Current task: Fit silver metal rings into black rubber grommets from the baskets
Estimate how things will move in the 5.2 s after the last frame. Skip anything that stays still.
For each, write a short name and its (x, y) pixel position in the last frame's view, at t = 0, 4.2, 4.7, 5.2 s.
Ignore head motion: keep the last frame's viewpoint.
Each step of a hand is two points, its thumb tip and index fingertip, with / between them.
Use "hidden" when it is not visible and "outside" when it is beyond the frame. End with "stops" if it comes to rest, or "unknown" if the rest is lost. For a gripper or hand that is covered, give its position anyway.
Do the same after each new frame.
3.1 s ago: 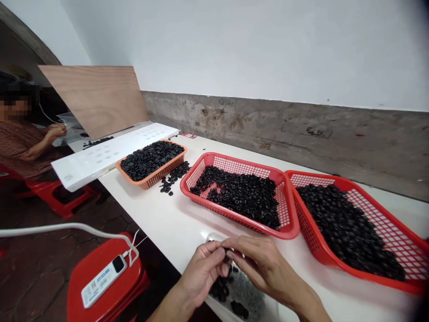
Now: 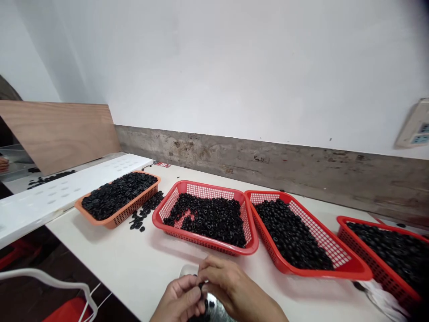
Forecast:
black rubber grommet: hidden hidden (226, 233) (235, 216)
left hand: (200, 288)/(206, 283) (215, 251)/(218, 249) (228, 234)/(230, 240) (235, 217)/(237, 212)

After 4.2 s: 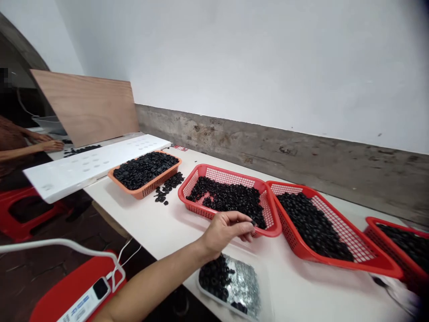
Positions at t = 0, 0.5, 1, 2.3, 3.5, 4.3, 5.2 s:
black rubber grommet: hidden (261, 213) (268, 199) (268, 197) (272, 202) stops
left hand: (257, 225)/(254, 225) (264, 213)/(263, 219) (269, 199)/(269, 196) (272, 196)/(274, 200) (273, 203)/(274, 212) (272, 202)/(279, 204) (274, 203)/(278, 207)

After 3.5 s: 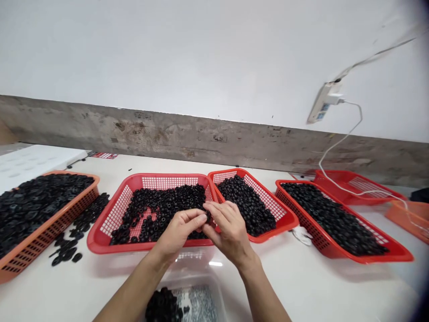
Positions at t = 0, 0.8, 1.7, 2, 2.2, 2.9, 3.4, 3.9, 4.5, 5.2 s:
left hand: (208, 216)/(211, 225) (207, 216)/(214, 214) (209, 216)/(214, 218) (206, 213)/(211, 211) (203, 211)/(208, 207) (208, 214)/(215, 221) (209, 213)/(215, 215) (208, 216)/(215, 215) (207, 212)/(210, 208) (208, 214)/(209, 210)
right hand: (205, 219)/(202, 206) (207, 225)/(200, 205) (212, 213)/(203, 210) (210, 212)/(200, 208) (204, 219)/(198, 203) (205, 217)/(202, 204) (204, 216)/(201, 207) (210, 214)/(199, 210) (209, 211)/(199, 206) (210, 210)/(200, 206)

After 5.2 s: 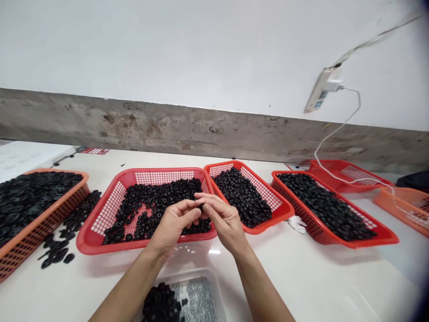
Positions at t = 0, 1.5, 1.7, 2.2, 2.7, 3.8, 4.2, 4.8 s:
left hand: (204, 209)/(205, 205) (205, 209)/(208, 209) (205, 211)/(208, 208) (202, 208)/(204, 209) (203, 211)/(207, 208) (204, 212)/(209, 215) (204, 211)/(210, 213) (191, 198)/(193, 199)
right hand: (206, 206)/(195, 202) (199, 211)/(197, 201) (199, 212)/(199, 201) (197, 217)/(195, 197) (207, 209)/(197, 207) (198, 213)/(198, 204) (198, 215)/(197, 206) (231, 195)/(235, 183)

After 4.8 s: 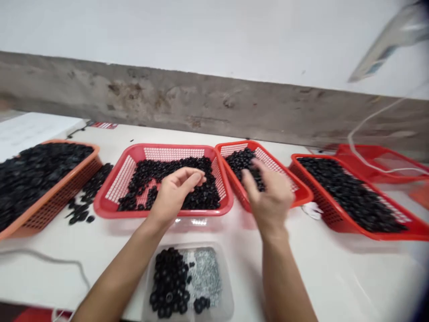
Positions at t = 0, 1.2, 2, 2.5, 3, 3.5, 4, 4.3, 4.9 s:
left hand: (201, 174)/(203, 175) (182, 228)/(188, 222) outside/(171, 316) outside/(172, 320) outside outside/(179, 319) (185, 302)/(195, 299) (177, 291)/(185, 292) (182, 311)/(193, 287)
right hand: (245, 173)/(251, 160) (169, 262)/(170, 265) (218, 278)/(209, 271) (196, 257)/(195, 258) (207, 262)/(201, 259) (200, 272)/(198, 281) (193, 303)/(198, 316) (204, 294)/(196, 282) (207, 300)/(201, 310)

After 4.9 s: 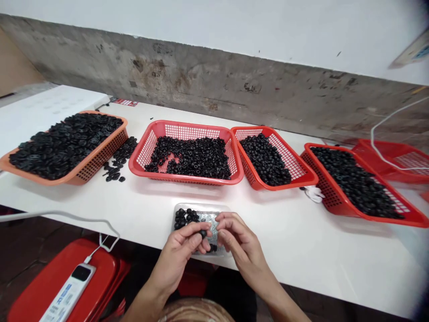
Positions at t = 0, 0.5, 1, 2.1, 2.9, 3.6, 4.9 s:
black rubber grommet: (203, 233) (201, 231) (205, 247) (193, 234) (191, 232) (192, 234) hidden
left hand: (204, 234)/(210, 225) (202, 232)/(203, 226) (208, 251)/(205, 230) (192, 232)/(195, 228) (191, 230)/(193, 227) (192, 230)/(194, 228) (203, 234)/(202, 226)
right hand: (222, 230)/(216, 236) (217, 232)/(211, 239) (205, 245)/(204, 235) (222, 232)/(214, 236) (207, 231)/(206, 239) (205, 229)/(202, 233) (207, 244)/(198, 233)

